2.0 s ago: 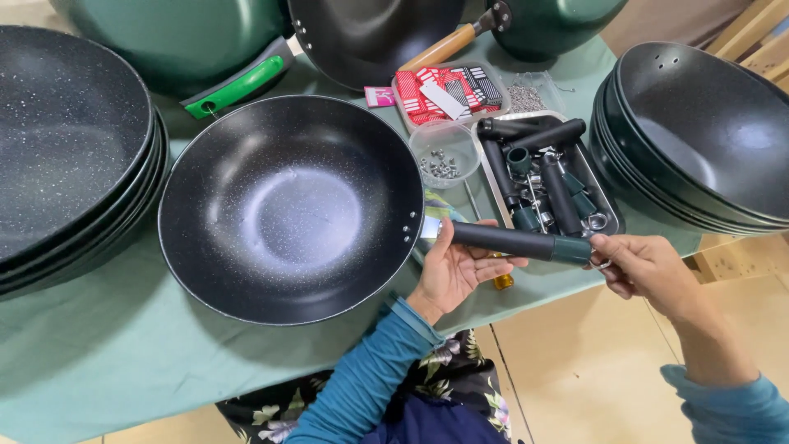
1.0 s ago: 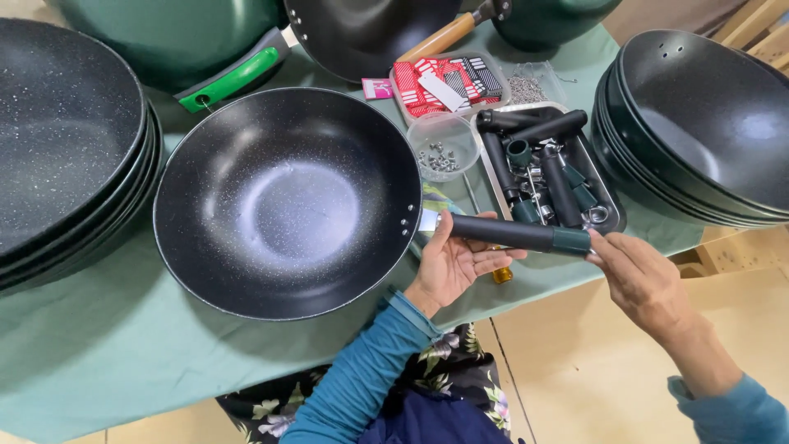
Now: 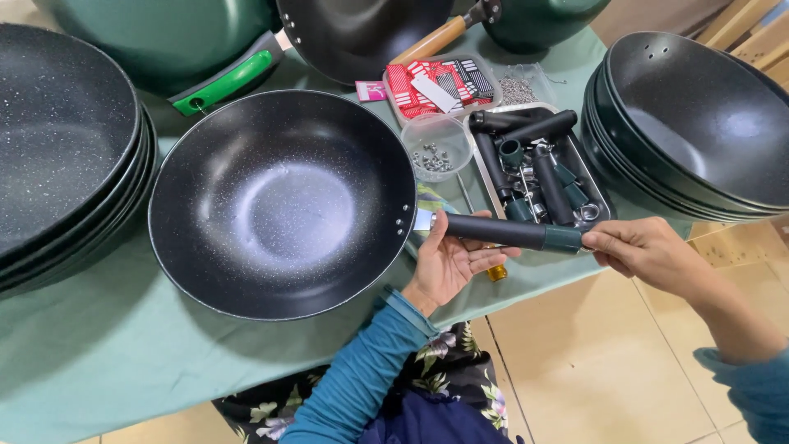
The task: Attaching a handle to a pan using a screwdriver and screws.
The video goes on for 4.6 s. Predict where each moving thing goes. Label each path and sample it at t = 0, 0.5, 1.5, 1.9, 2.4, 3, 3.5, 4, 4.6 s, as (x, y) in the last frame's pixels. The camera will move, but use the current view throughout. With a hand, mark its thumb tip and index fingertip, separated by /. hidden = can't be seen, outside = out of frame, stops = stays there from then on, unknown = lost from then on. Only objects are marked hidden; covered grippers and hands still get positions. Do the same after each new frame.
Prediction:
red and white hang tag: (434, 92) (434, 92) (434, 92) (434, 92) (434, 92) (434, 92) (434, 92) (434, 92) (447, 63)
left hand: (436, 209)/(492, 213) (460, 221)/(489, 211) (462, 221)/(488, 212) (463, 222)/(490, 214) (464, 221)/(489, 213) (462, 221)/(489, 212) (481, 239)/(516, 256) (430, 123)/(442, 114) (441, 106)/(438, 103)
right hand: (588, 239)/(599, 267) (590, 235)/(597, 267) (580, 266)/(583, 220) (590, 248)/(587, 222) (594, 247)/(586, 243) (590, 239)/(592, 265) (568, 216)/(562, 212) (482, 115)/(483, 111) (451, 101)/(460, 88)

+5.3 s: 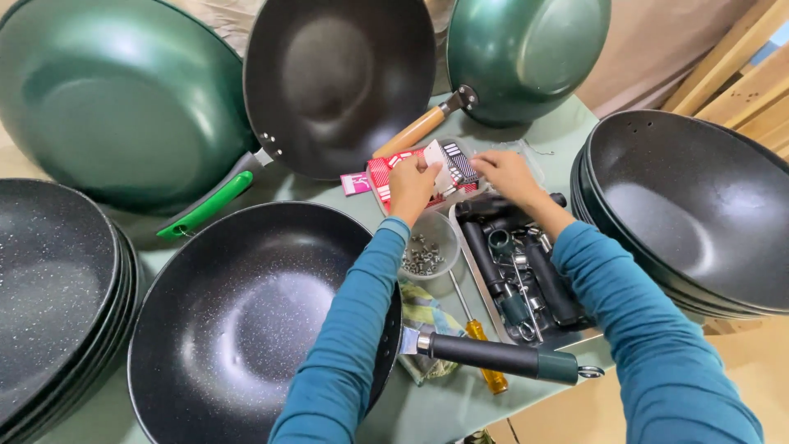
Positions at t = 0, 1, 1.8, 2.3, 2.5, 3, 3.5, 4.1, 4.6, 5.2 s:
red and white hang tag: (438, 165) (446, 200) outside outside outside outside outside outside outside outside
short silver ball chain: hidden (504, 154) outside outside outside outside outside outside outside outside
left hand: (438, 166)/(429, 173) (439, 184)/(438, 169) outside/(320, 439) outside outside outside outside outside outside outside
right hand: (474, 164)/(471, 161) (508, 150)/(514, 151) (411, 441)/(397, 429) outside outside outside outside outside outside outside

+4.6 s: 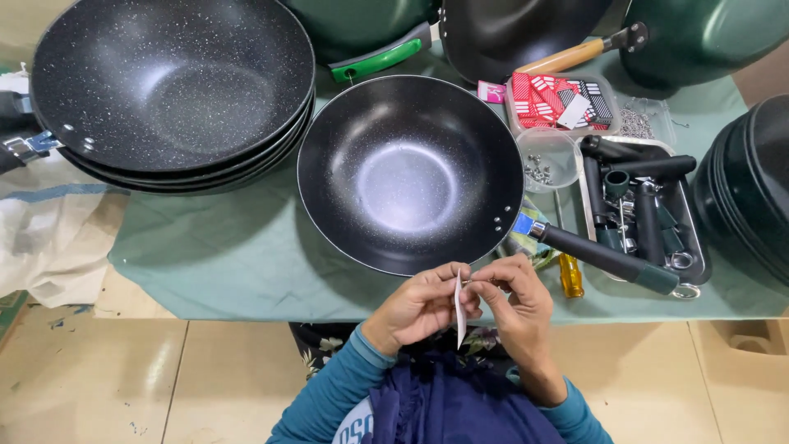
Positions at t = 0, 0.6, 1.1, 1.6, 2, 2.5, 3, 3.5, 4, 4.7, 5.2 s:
red and white hang tag: (460, 310) (449, 305) (457, 307) (462, 303) (479, 315) (486, 323) (539, 331) (659, 309) hidden hidden hidden
short silver ball chain: (466, 281) (465, 273) (471, 273) (494, 277) (480, 274) (492, 282) (537, 286) (607, 293) (671, 299) (680, 291) (679, 292)
left hand: (454, 282)/(469, 274) (453, 283)/(469, 266) (464, 283)/(481, 267) (471, 277)/(479, 266) (476, 278)/(479, 272) (490, 286)/(491, 283) (541, 298)/(539, 292) (655, 294)/(648, 292) (665, 288)/(656, 287) (665, 283)/(653, 287) (659, 281)/(649, 283)
right hand: (476, 286)/(477, 278) (472, 280)/(472, 267) (473, 271)/(481, 264) (482, 271)/(488, 269) (480, 277)/(487, 274) (493, 281)/(499, 279) (542, 289)/(542, 286) (650, 310)/(650, 305) (675, 313)/(673, 302) (691, 295)/(722, 268) (674, 296)/(726, 278)

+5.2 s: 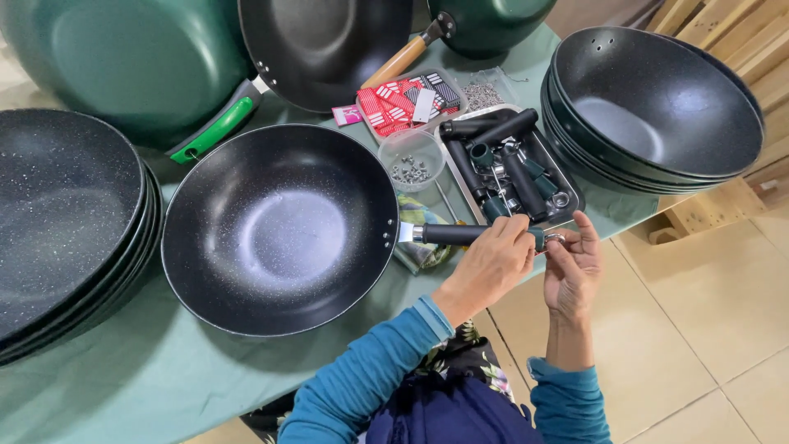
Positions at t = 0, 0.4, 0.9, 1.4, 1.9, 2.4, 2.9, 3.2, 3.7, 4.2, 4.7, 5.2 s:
red and white hang tag: hidden hidden hidden (547, 265) (527, 278) (535, 285) hidden hidden hidden hidden hidden hidden
left hand: (528, 243)/(520, 248) (528, 244)/(520, 246) (532, 252)/(522, 256) (538, 252)/(529, 254) (538, 246)/(529, 250) (546, 240)/(537, 242) (545, 248)/(544, 249) (547, 253)/(546, 252) (545, 251)/(547, 249) (544, 245)/(547, 247) (548, 244)/(543, 249) (545, 244)/(538, 250)
right hand: (552, 245)/(582, 214) (549, 243)/(584, 218) (552, 248)/(569, 227) (562, 254)/(566, 247) (540, 251)/(549, 243) (545, 253)/(550, 249) (542, 254)/(550, 250) (546, 259)/(554, 254) stops

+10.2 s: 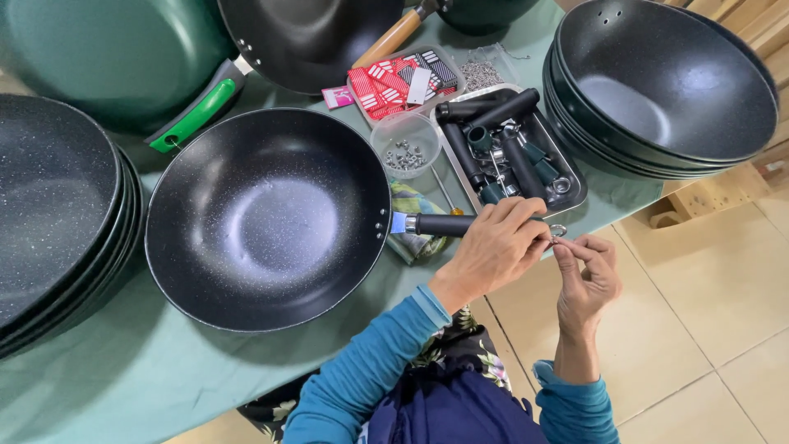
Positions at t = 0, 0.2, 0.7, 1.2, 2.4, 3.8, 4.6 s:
left hand: (543, 234)/(539, 234) (544, 234)/(538, 235) (546, 235)/(540, 234) (547, 235)/(541, 234) (545, 234)/(539, 234) (540, 230)/(538, 231) (444, 278)/(448, 274)
right hand: (556, 247)/(561, 241) (556, 247)/(561, 241) (560, 248)/(561, 243) (561, 247)/(559, 245) (552, 242)/(561, 238) (552, 243)/(551, 240) (458, 270)/(453, 265)

